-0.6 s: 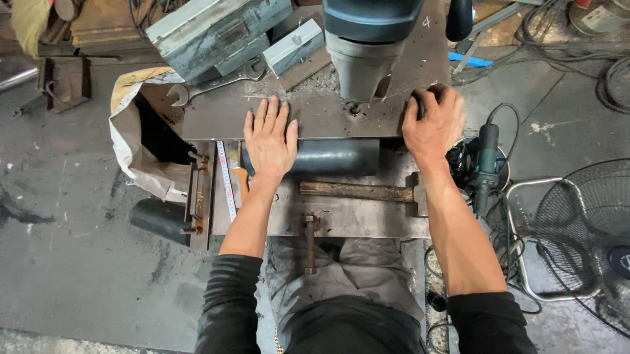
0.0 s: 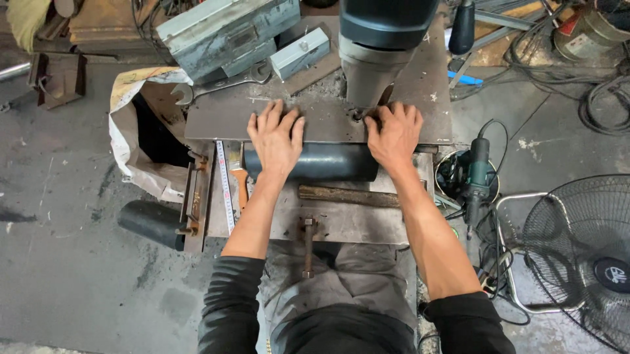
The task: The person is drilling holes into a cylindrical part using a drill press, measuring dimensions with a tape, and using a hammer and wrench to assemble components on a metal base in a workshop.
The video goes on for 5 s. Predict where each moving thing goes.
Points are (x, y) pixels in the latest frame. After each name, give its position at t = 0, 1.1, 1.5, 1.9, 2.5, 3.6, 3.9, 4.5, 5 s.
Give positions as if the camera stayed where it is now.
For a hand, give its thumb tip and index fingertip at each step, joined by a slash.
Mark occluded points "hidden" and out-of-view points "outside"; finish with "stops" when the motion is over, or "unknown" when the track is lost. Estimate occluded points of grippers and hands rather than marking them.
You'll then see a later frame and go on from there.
left hand: (304, 121)/(299, 108) (305, 118)/(305, 112) (329, 179)/(331, 177) (342, 188)/(343, 187) (336, 184)/(339, 181) (331, 190)/(336, 190) (334, 191)/(339, 190) (320, 181)/(321, 201) (241, 179)/(242, 169)
right hand: (367, 119)/(376, 114) (377, 110)/(382, 107) (388, 115)/(391, 113) (376, 122)/(382, 118) (343, 133)/(350, 128) (341, 188)/(344, 186) (345, 190)/(346, 188) (344, 199)/(342, 199) (354, 198)/(350, 198)

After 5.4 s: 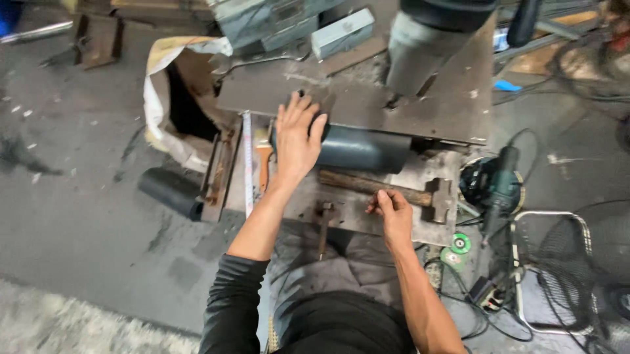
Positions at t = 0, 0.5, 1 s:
drill press feed handle with black grip: (524, 22) (524, 22) (540, 26)
left hand: (320, 117)/(313, 104) (343, 101)/(337, 87) (341, 99)/(335, 85)
right hand: (385, 190)/(381, 192) outside/(616, 8) (542, 38)/(555, 15)

